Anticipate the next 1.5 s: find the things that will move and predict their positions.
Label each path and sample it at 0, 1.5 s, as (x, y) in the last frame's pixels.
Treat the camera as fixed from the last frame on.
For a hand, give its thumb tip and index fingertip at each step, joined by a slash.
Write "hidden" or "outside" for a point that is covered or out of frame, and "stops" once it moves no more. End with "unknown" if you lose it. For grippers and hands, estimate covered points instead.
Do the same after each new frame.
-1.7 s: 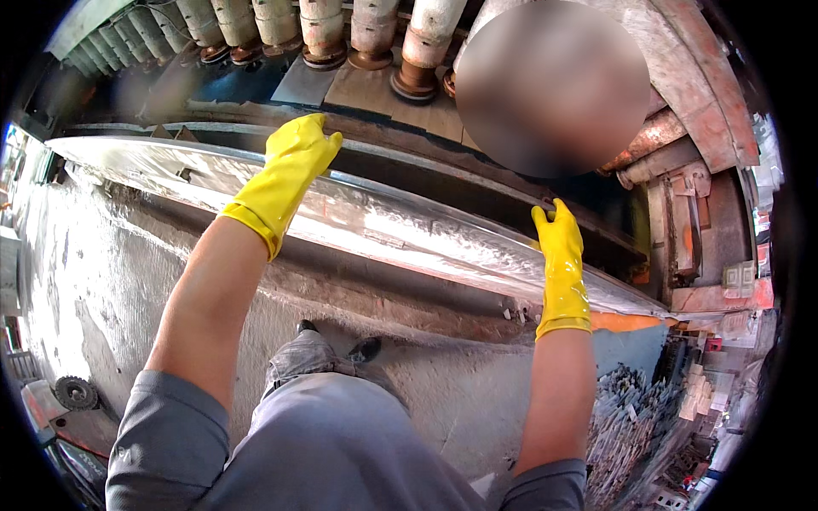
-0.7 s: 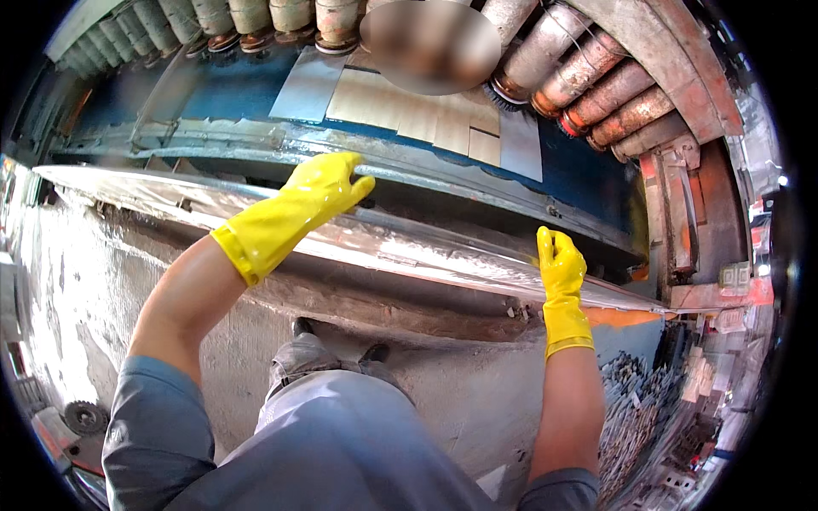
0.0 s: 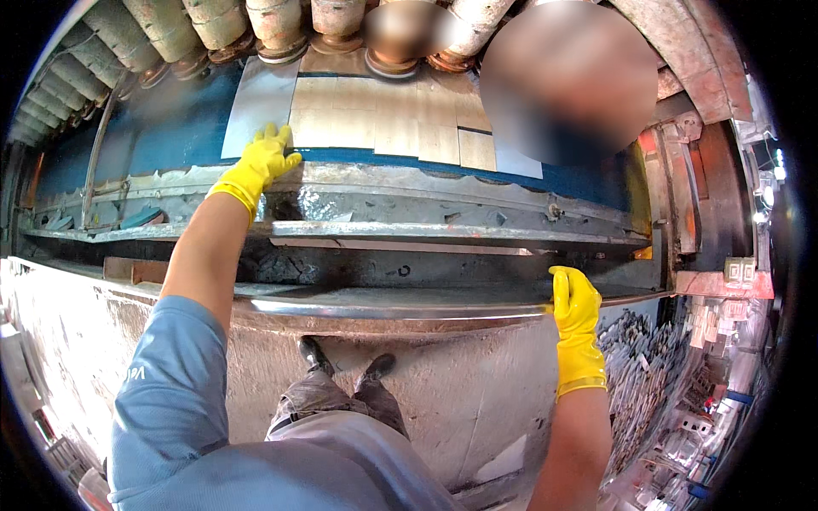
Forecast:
left hand: (294, 159)/(285, 127) (306, 240)/(296, 206)
right hand: (559, 274)/(558, 272) (556, 209)/(561, 216)

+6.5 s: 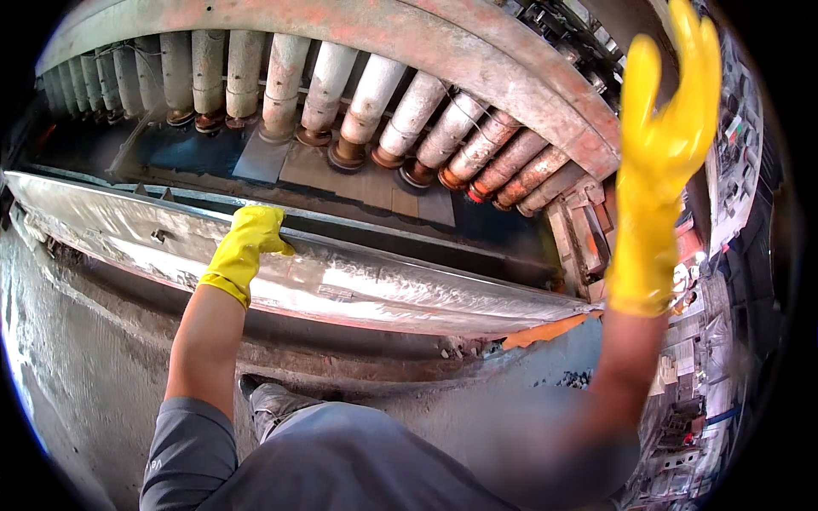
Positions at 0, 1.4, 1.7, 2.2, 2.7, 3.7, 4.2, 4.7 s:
reddish-brown round abrasive disc: hidden hidden hidden hidden hidden hidden (601, 215) (605, 254)
left hand: (286, 252)/(279, 223) (280, 258)/(272, 226) (282, 257)/(275, 228) (285, 255)/(279, 218) (281, 255)/(278, 219) (324, 283)/(338, 249) (419, 289)/(412, 253) (383, 227)/(368, 210)
right hand: (635, 20)/outside (492, 269)/(502, 266) (492, 270)/(498, 272) (492, 272)/(492, 274) (494, 266)/(498, 267) (492, 281)/(494, 280) (497, 268)/(499, 254) (597, 260)/(614, 252)

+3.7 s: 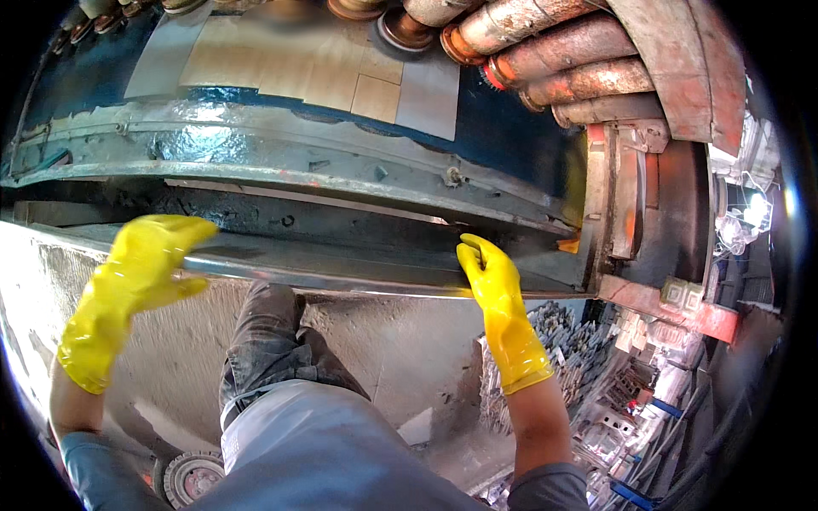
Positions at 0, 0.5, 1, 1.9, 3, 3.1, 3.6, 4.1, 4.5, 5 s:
reddish-brown round abrasive disc: hidden (654, 218) (630, 225) (558, 232) (538, 226) (543, 229) (613, 244) (630, 220) hidden hidden
left hand: (191, 279)/(203, 227) (316, 292)/(316, 223) (274, 174)/(255, 143) (310, 155)/(290, 117) (315, 141)/(285, 117) (307, 139)/(278, 110) (295, 154)/(278, 126) (271, 183)/(246, 154) (279, 224)/(252, 200) (309, 256)/(294, 216)
right hand: (460, 250)/(466, 241) (466, 251)/(478, 221) (617, 226)/(640, 226) (549, 233)/(552, 224) (531, 221)/(534, 218) (533, 220)/(539, 216) (617, 242)/(613, 236) (634, 221)/(640, 221) (632, 239)/(640, 238) (491, 285)/(494, 269)

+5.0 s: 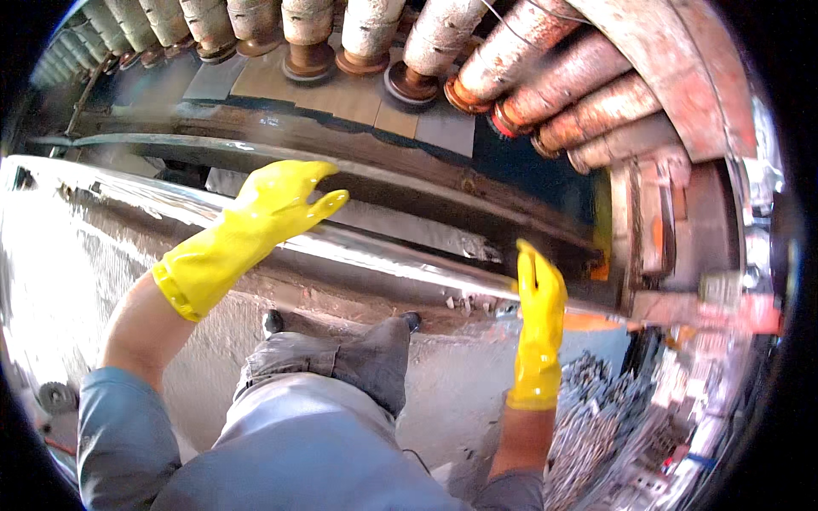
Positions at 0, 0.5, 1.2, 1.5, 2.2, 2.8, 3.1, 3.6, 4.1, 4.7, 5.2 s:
left hand: (343, 198)/(333, 167) (143, 139)/(136, 127) (151, 126)/(141, 123) (153, 126)/(143, 123) (156, 125)/(145, 121) (153, 123)/(145, 123) (151, 122)/(142, 123) (158, 104)/(147, 103) (170, 80)/(158, 82) (175, 78)/(162, 78) (173, 88)/(162, 85)
right hand: (530, 259)/(532, 246) (514, 237)/(537, 235) (511, 253)/(525, 253) (510, 255)/(519, 257) (511, 252)/(521, 255) (511, 251)/(521, 255) (510, 249)/(517, 254) (517, 230)/(522, 240) (523, 208)/(525, 220) (527, 214)/(533, 221) (526, 223)/(534, 230)

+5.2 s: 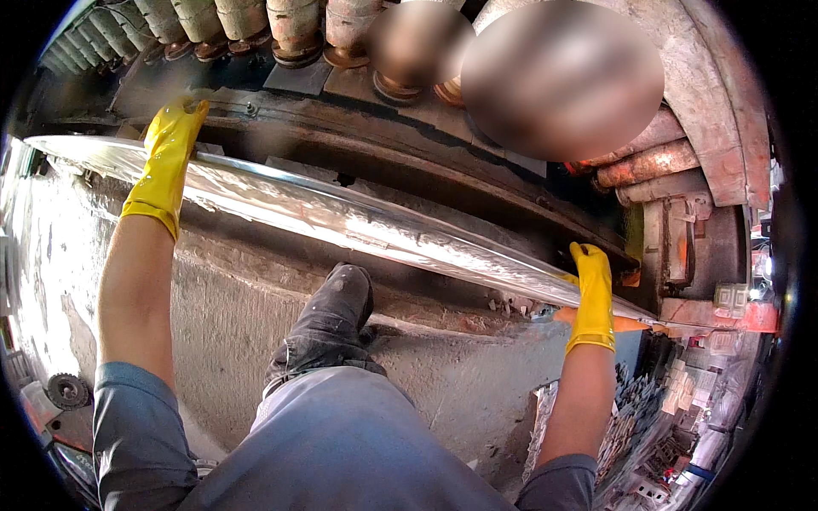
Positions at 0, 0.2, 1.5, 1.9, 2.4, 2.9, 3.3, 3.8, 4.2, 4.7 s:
left hand: (206, 102)/(189, 98) (199, 107)/(183, 104) (193, 142)/(176, 135) (190, 153)/(172, 146) (189, 155)/(172, 148) (197, 133)/(180, 128) (205, 122)/(188, 118) (209, 116)/(191, 113) (216, 102)/(198, 100) (228, 89)/(209, 88)
right hand: (574, 245)/(578, 249) (572, 244)/(574, 248) (565, 269)/(570, 272) (562, 278)/(569, 279) (561, 280)/(567, 281) (567, 264)/(575, 266) (569, 256)/(578, 258) (571, 248)/(578, 252) (574, 239)/(582, 242) (576, 227)/(582, 231)

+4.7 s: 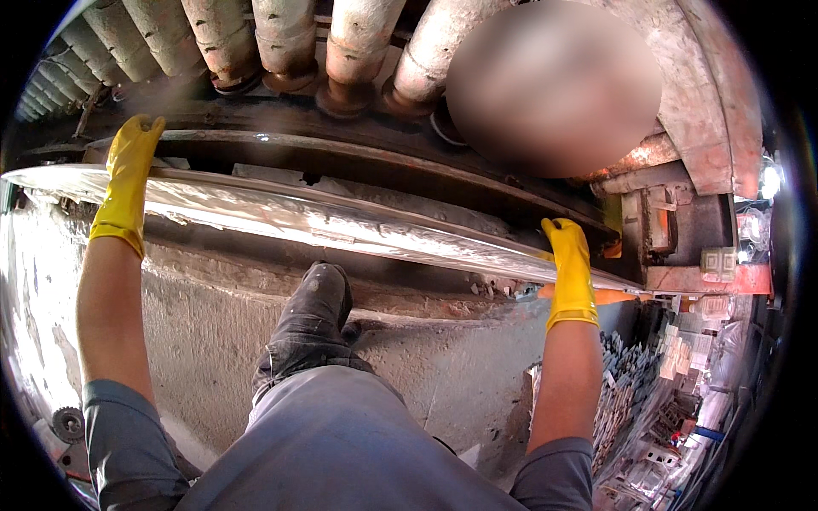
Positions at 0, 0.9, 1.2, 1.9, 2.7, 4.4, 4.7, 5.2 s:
left hand: (160, 119)/(144, 119) (162, 130)/(143, 130) (159, 137)/(143, 137) (149, 156)/(133, 153) (144, 177)/(128, 171) (139, 164)/(124, 160) (143, 151)/(131, 150) (147, 135)/(132, 132)
right hand: (544, 220)/(552, 222) (546, 232)/(557, 231) (546, 237)/(556, 237) (545, 251)/(551, 253) (539, 270)/(543, 273) (539, 257)/(546, 257) (541, 248)/(549, 248) (543, 233)/(549, 236)

